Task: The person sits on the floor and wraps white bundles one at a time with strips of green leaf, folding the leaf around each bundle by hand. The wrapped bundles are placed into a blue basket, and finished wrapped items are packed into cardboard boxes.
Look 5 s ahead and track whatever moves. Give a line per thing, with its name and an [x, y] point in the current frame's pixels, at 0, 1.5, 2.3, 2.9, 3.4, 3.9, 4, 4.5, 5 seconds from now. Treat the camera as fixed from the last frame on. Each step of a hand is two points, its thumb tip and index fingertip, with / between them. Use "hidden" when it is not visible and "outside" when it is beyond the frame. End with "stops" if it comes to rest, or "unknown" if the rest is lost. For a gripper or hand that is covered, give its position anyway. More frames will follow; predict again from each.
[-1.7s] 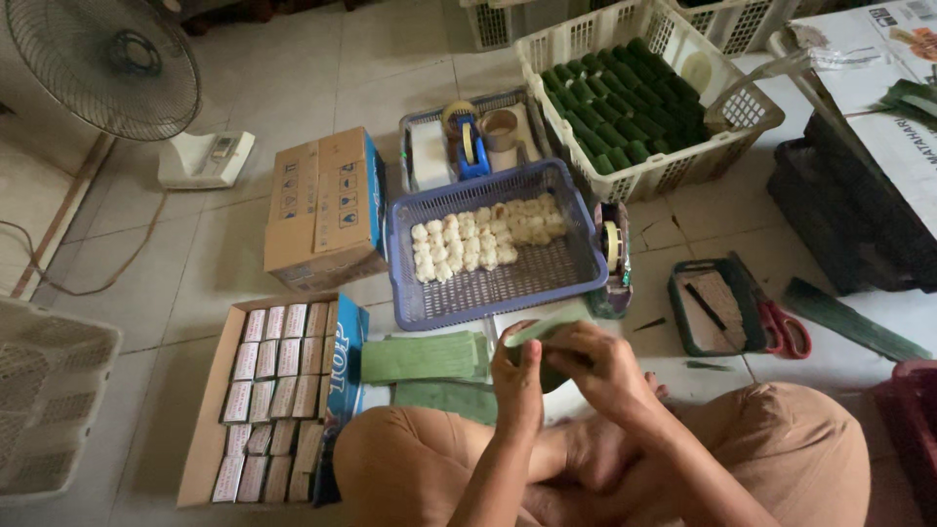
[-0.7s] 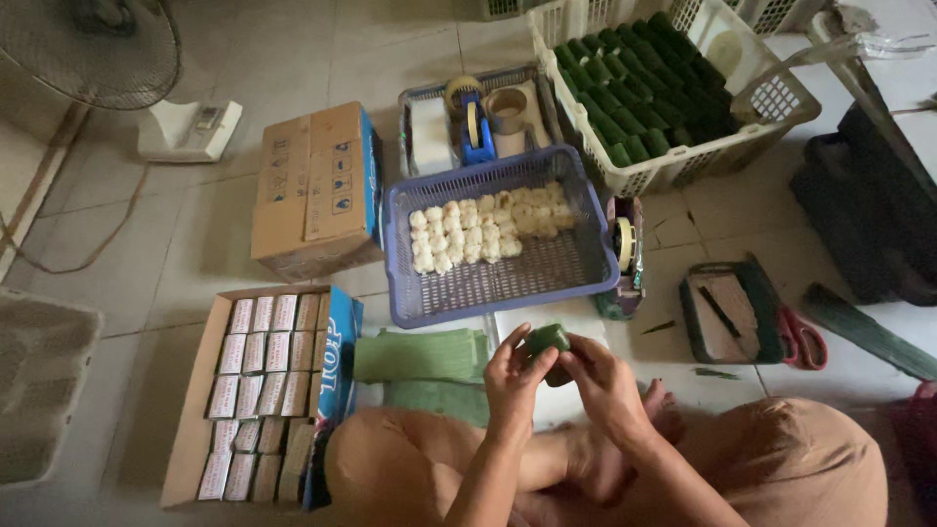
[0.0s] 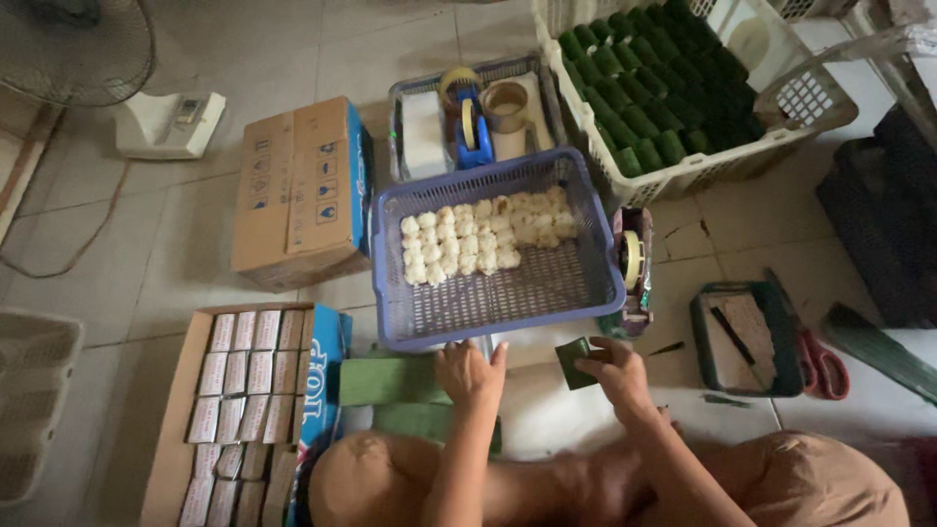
green leaf-wrapped parcel: [577, 363] [544, 413] [571, 424] [568, 428] [552, 434] [509, 434] [503, 435] [536, 456] [550, 429]
clear plastic wrapper: [495, 356] [543, 404] [571, 424] [568, 428] [552, 434] hidden hidden hidden hidden
small pink paper label: hidden hidden hidden hidden [779, 350] [600, 423] [553, 466] [774, 347] [638, 467]
left hand: [506, 345]/[478, 339] [548, 420]/[534, 390] [582, 417]/[570, 385] [579, 420]/[567, 389] [559, 425]/[546, 394] [525, 433]/[505, 394] [518, 435]/[500, 397] [548, 450]/[540, 416] [566, 422]/[552, 390]
right hand: [574, 355]/[581, 334] [576, 411]/[567, 403] [746, 353]/[745, 347] [738, 361]/[743, 353] [762, 339]/[771, 329] [623, 456]/[617, 405] [588, 471]/[576, 447] [770, 340]/[776, 342] [656, 457]/[650, 447]

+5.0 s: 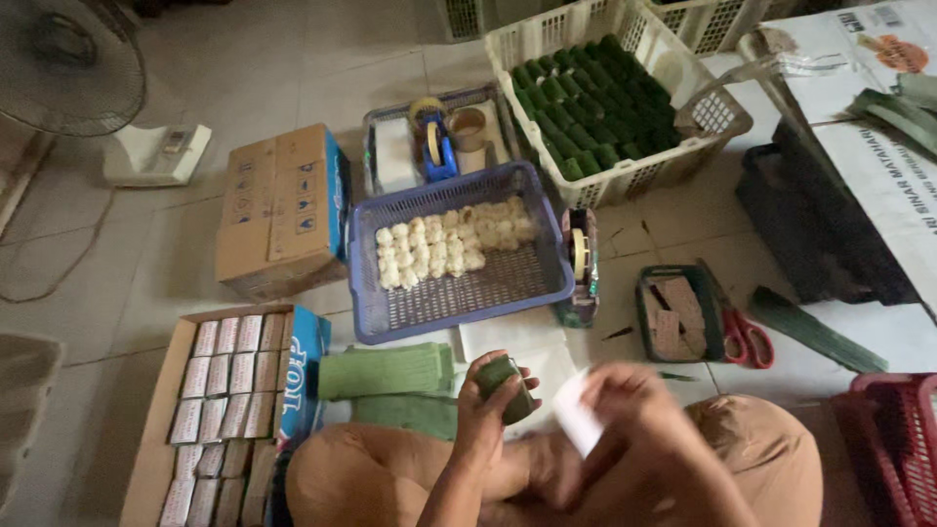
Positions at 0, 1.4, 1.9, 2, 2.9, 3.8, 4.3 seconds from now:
green leaf-wrapped parcel: [504, 388] [477, 386] [517, 387] [521, 380] [510, 353] [448, 399] [221, 460]
small pink paper label: [577, 411] hidden hidden hidden hidden [444, 393] [215, 463]
left hand: [516, 380]/[505, 355] [477, 382]/[475, 365] [501, 373]/[502, 372] [506, 367]/[504, 366] [515, 367]/[504, 363] [431, 426]/[413, 392] [238, 470]/[206, 479]
right hand: [592, 401]/[586, 394] [499, 410]/[488, 367] [589, 304]/[593, 300] [583, 297]/[586, 296] [570, 324]/[569, 321] [461, 405]/[452, 372] [436, 405]/[433, 370]

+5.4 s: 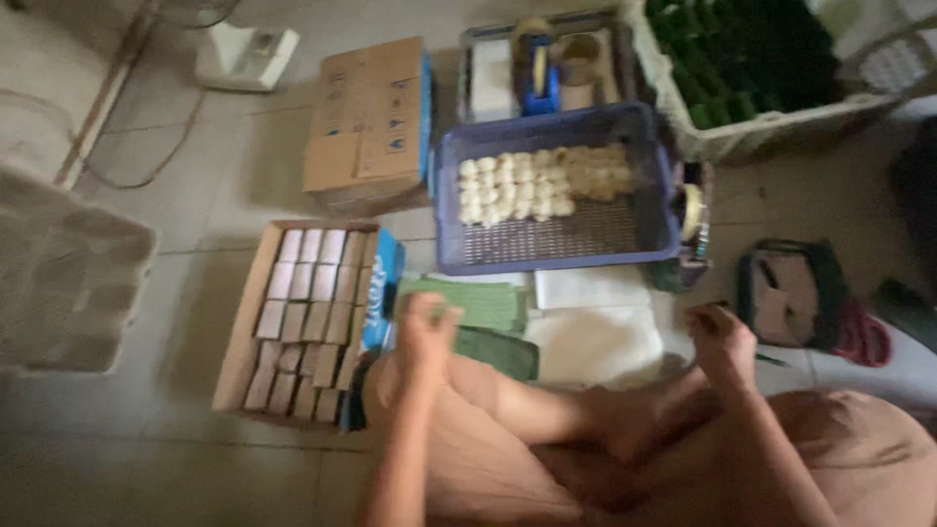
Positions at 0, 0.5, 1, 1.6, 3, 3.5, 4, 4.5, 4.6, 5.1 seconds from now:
white food bundle: hidden hidden hidden hidden [598, 217] [625, 298] [581, 322] [576, 313] [566, 306] [589, 311]
thin clear plastic sheet: [593, 348] [605, 342] [606, 343] [501, 255] [587, 230] [594, 305] [589, 331] [586, 315] stops
left hand: [458, 308]/[440, 299] [621, 359]/[625, 352] [619, 344]/[600, 349] [487, 228]/[481, 218] [593, 212]/[598, 204] [581, 284]/[607, 268] [559, 299]/[584, 283] [605, 324]/[570, 285] [594, 318]/[558, 279] [612, 329]/[591, 279]
right hand: [686, 308]/[688, 302] [663, 308]/[662, 304] [650, 306]/[649, 305] [612, 318]/[606, 320] [621, 294]/[624, 280] [622, 321]/[641, 286] [600, 383]/[591, 340] [628, 324]/[656, 299] [634, 331]/[649, 302] [606, 344]/[614, 311]

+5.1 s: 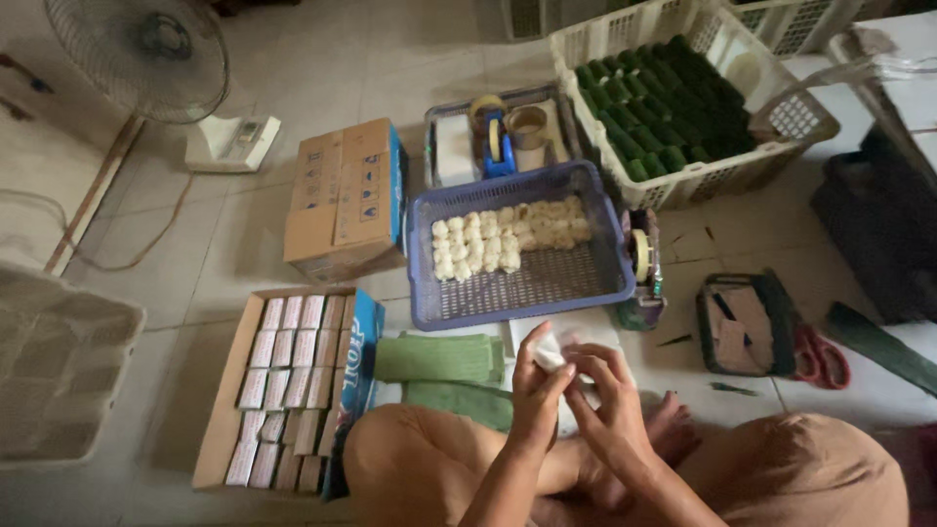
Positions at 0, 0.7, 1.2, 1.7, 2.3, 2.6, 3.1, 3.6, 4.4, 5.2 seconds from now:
white food bundle: [549, 354] [552, 361] [558, 367] [582, 358] hidden hidden hidden hidden hidden hidden
green leaf strip wrapper: [436, 357] [436, 357] [438, 356] [444, 363] [562, 389] [569, 369] [570, 359] [566, 381] [577, 334] [575, 333]
thin clear plastic sheet: [549, 354] [547, 356] [554, 364] [582, 358] hidden hidden hidden hidden hidden hidden
clear plastic wrapper: hidden hidden hidden hidden hidden hidden hidden [560, 331] [541, 332] [526, 335]
left hand: [571, 370]/[549, 324] [446, 345]/[435, 325] [394, 349]/[385, 331] [429, 342]/[429, 341] [525, 365]/[554, 338] [567, 372]/[549, 336] [559, 387]/[543, 327] [561, 381]/[538, 354] [526, 321]/[518, 317] [508, 327]/[506, 331]
right hand: [567, 385]/[571, 353] [570, 361]/[558, 350] [570, 376]/[566, 359] [582, 366]/[581, 350] [570, 395]/[570, 378] [575, 393]/[571, 368] [576, 395]/[584, 355] [576, 390]/[584, 365] [572, 322]/[582, 307] [567, 322]/[579, 307]

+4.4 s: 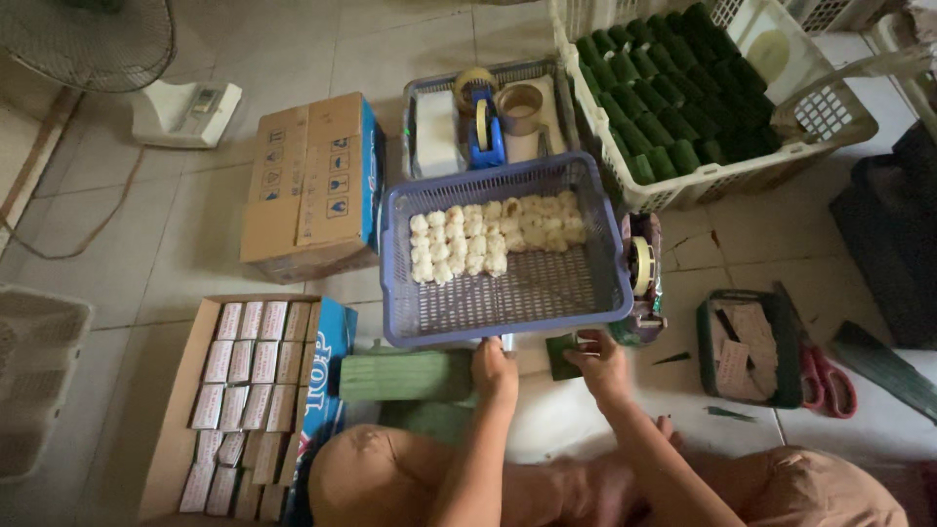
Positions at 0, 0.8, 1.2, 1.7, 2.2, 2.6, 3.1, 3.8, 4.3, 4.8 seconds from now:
green leaf strip wrapper: [567, 356] [564, 356] [566, 369] [552, 431] [546, 416] [525, 421] [552, 426] [585, 413] [576, 403] [542, 425]
clear plastic wrapper: [527, 351] [510, 359] [449, 409] [553, 421] [546, 413] hidden hidden hidden hidden hidden
left hand: [511, 338]/[502, 333] [490, 350]/[488, 352] [428, 383]/[415, 391] [532, 442]/[529, 396] [556, 420]/[539, 383] [537, 415]/[531, 392] [561, 418]/[551, 390] [599, 407]/[583, 382] [588, 396]/[563, 370] [556, 417]/[539, 384]
right hand: [561, 345]/[573, 326] [556, 345]/[570, 326] [563, 357]/[579, 347] [573, 433]/[581, 418] [571, 427]/[569, 415] [722, 359]/[724, 358] [734, 356]/[748, 349] [741, 338]/[755, 338] [747, 335]/[744, 323] [765, 359]/[773, 353]

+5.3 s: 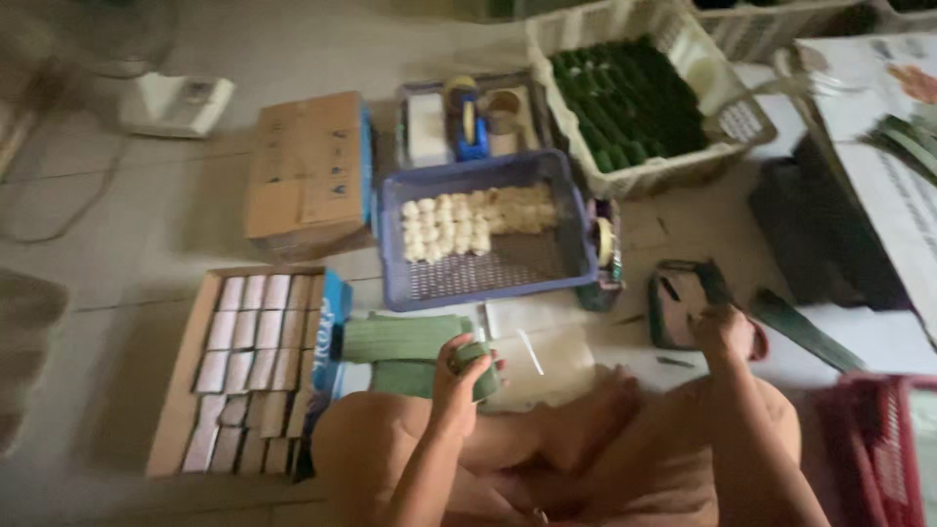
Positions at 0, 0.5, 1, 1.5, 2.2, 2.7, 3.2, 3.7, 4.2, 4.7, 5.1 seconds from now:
green leaf strip wrapper: [474, 369] [504, 380] [511, 351] [518, 337] [507, 322] [541, 342] [559, 331] [558, 316] [554, 320] [540, 334] [332, 348]
small pink paper label: hidden hidden hidden [548, 323] [516, 316] hidden hidden hidden hidden [540, 328] [335, 343]
left hand: [485, 362]/[469, 339] [513, 369]/[504, 353] [522, 341]/[506, 319] [530, 333]/[516, 302] [525, 320]/[508, 302] [527, 330]/[530, 327] [547, 323]/[545, 317] [559, 330]/[552, 322] [558, 330]/[555, 320] [535, 353]/[521, 318] [347, 374]/[320, 362]
right hand: [682, 308]/[699, 314] [679, 317]/[688, 317] [708, 299]/[715, 309] [564, 332]/[565, 319] [535, 348]/[533, 310] [567, 323]/[571, 292] [605, 264]/[600, 268] [607, 286]/[611, 291] [570, 321]/[582, 299] [556, 341]/[541, 320] [479, 350]/[470, 297]

